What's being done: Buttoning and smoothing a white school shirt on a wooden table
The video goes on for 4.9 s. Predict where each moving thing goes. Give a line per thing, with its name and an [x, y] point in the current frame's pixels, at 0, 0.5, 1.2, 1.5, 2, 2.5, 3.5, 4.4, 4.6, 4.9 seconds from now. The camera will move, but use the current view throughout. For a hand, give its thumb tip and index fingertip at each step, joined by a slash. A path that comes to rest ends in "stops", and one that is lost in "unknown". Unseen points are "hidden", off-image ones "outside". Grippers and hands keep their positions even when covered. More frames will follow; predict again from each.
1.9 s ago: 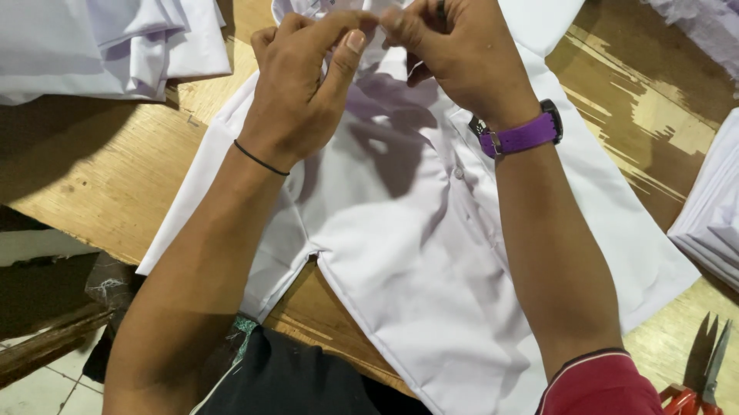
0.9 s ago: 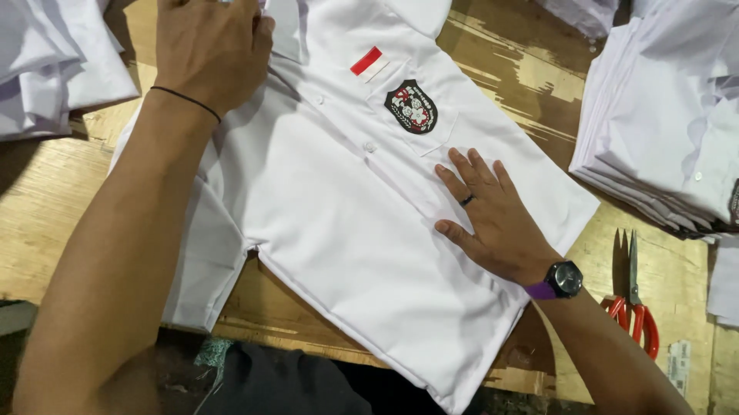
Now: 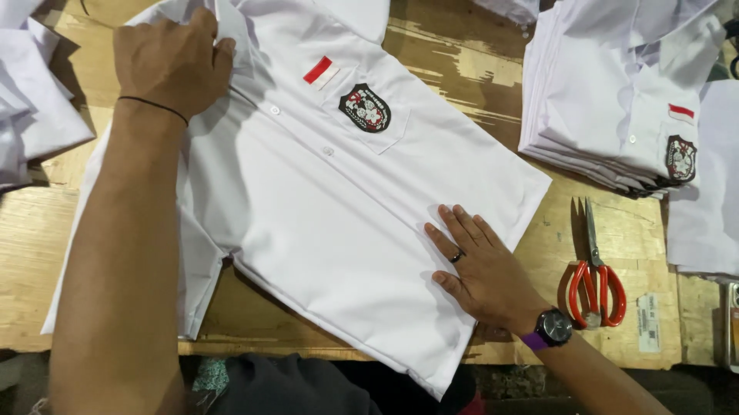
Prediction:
white school shirt with flag and crest patches: [333, 167] [331, 168] [299, 178] [301, 182] [301, 175] [300, 162] [325, 165] [318, 165] [323, 160] [334, 160]
left hand: [226, 42]/[199, 39] [104, 170]/[70, 170] outside [74, 11]/[58, 22] outside [443, 56]/[459, 33] [458, 140]/[446, 119] [60, 50]/[2, 35] [53, 45]/outside [71, 89]/[40, 135]
right hand: [434, 276]/[425, 226] [507, 186]/[518, 153] [470, 321]/[468, 321] [518, 123]/[508, 126] [451, 48]/[463, 46] [454, 68]/[454, 57] [475, 61]/[469, 61] [501, 50]/[534, 12] [514, 39]/[524, 16] [528, 54]/[519, 36]

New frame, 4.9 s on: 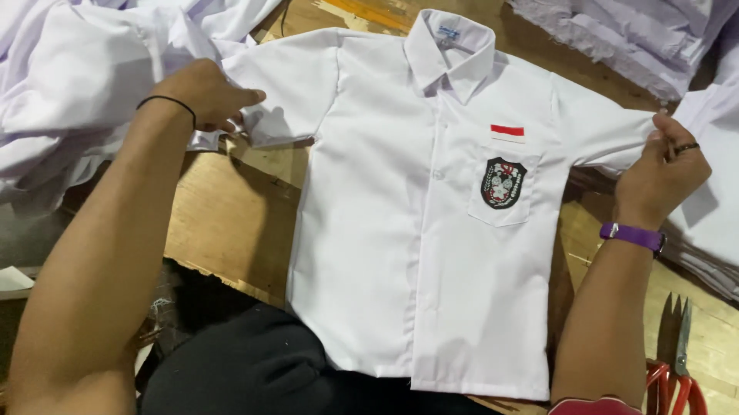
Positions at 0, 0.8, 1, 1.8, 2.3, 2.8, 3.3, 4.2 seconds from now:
left hand: [261, 97]/[233, 125] [258, 130]/[222, 104] [307, 188]/[300, 140] [376, 382]/[428, 355] [407, 355]/[427, 317] [409, 355]/[426, 316] [407, 356]/[425, 317] [410, 340]/[434, 308]
right hand: [659, 137]/[654, 118] [642, 123]/[652, 104] [497, 71]/[500, 47] unknown

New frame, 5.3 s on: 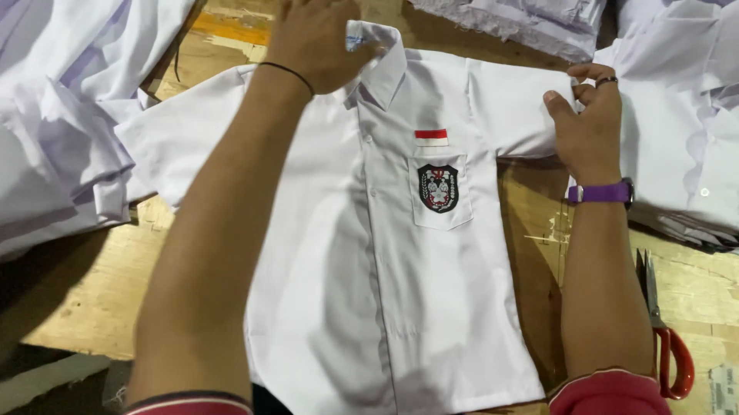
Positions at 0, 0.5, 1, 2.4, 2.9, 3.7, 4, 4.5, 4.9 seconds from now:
left hand: [384, 50]/[355, 26] [341, 12]/[328, 2] [321, 32]/[319, 13] [325, 35]/[325, 12] [334, 28]/[319, 35] [336, 56]/[334, 52] [339, 34]/[332, 31] [334, 14]/[318, 40] [333, 15]/[323, 16]
right hand: [549, 97]/[570, 77] [536, 62]/[536, 45] [369, 29]/[380, 30] [381, 29]/[376, 24] [384, 17]/[380, 20] [365, 69]/[366, 66] [365, 28]/[370, 31] [371, 4]/[403, 35] outside/[403, 22]

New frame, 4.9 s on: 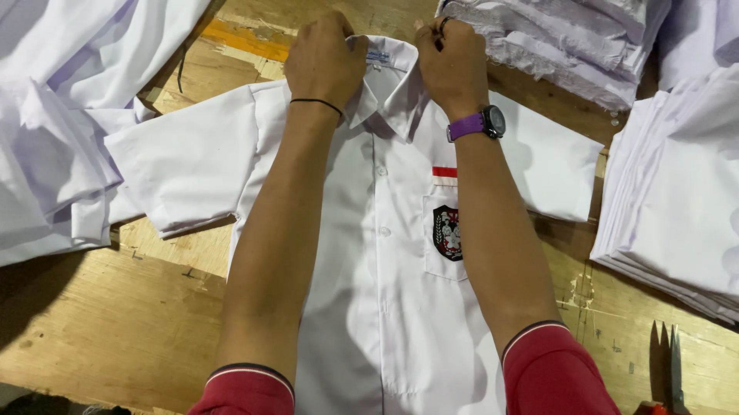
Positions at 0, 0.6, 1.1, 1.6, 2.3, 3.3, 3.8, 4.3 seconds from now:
left hand: [359, 39]/[348, 39] [345, 26]/[342, 37] [349, 27]/[340, 40] [357, 24]/[337, 55] [357, 29]/[334, 58] [343, 34]/[327, 62] [330, 44]/[353, 36] [337, 46]/[350, 43]
right hand: [417, 22]/[435, 56] [406, 47]/[412, 60] [424, 31]/[424, 50] [426, 30]/[423, 46] [418, 36]/[423, 56] [407, 41]/[424, 66] [414, 53]/[404, 57] [420, 46]/[418, 59]

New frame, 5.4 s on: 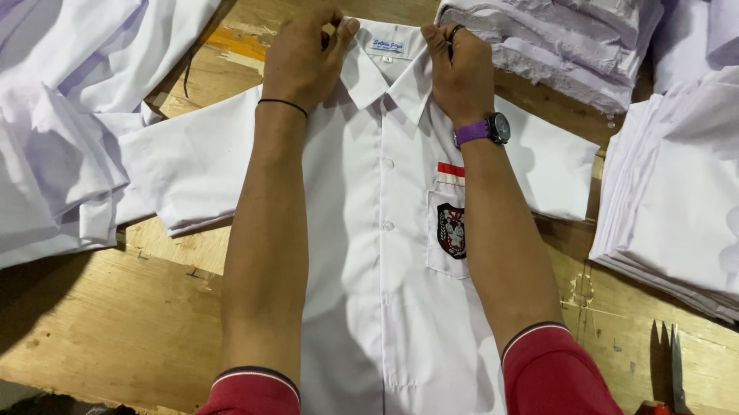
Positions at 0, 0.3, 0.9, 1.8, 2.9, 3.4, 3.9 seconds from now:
left hand: [353, 23]/[344, 33] [351, 35]/[336, 44] [339, 42]/[322, 62] [340, 50]/[325, 58] [430, 52]/[423, 19] [418, 74]/[432, 13] [412, 105]/[402, 88]
right hand: [428, 27]/[439, 61] [414, 34]/[436, 64] [391, 54]/[395, 63] [374, 68]/[383, 34] [653, 134]/[679, 125] [601, 204]/[597, 201] [585, 238]/[588, 226]

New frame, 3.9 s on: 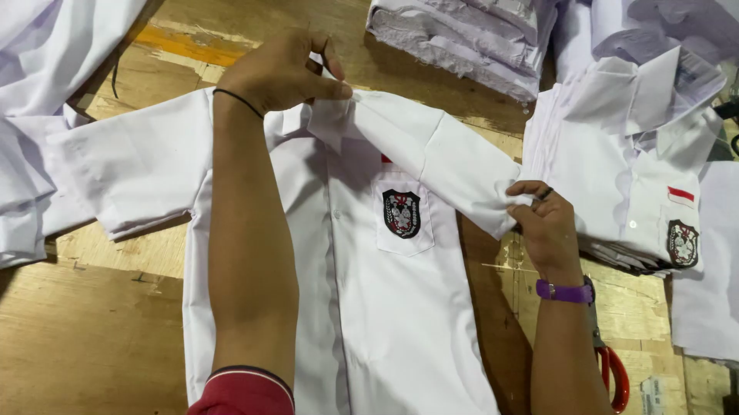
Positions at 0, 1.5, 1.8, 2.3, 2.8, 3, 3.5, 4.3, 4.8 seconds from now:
left hand: [349, 94]/[338, 78] [338, 100]/[334, 85] [338, 87]/[331, 73] [334, 85]/[330, 68] [329, 87]/[322, 75] [329, 81]/[321, 69] [317, 52]/[317, 39] [340, 53]/[345, 46] [346, 60]/[365, 36]
right hand: [510, 206]/[511, 195] [515, 105]/[523, 89] [464, 151]/[481, 129] [432, 173]/[454, 115] [401, 156]/[398, 124] [452, 130]/[463, 112] [505, 160]/[510, 158] [541, 130]/[546, 125] [530, 156]/[564, 112]

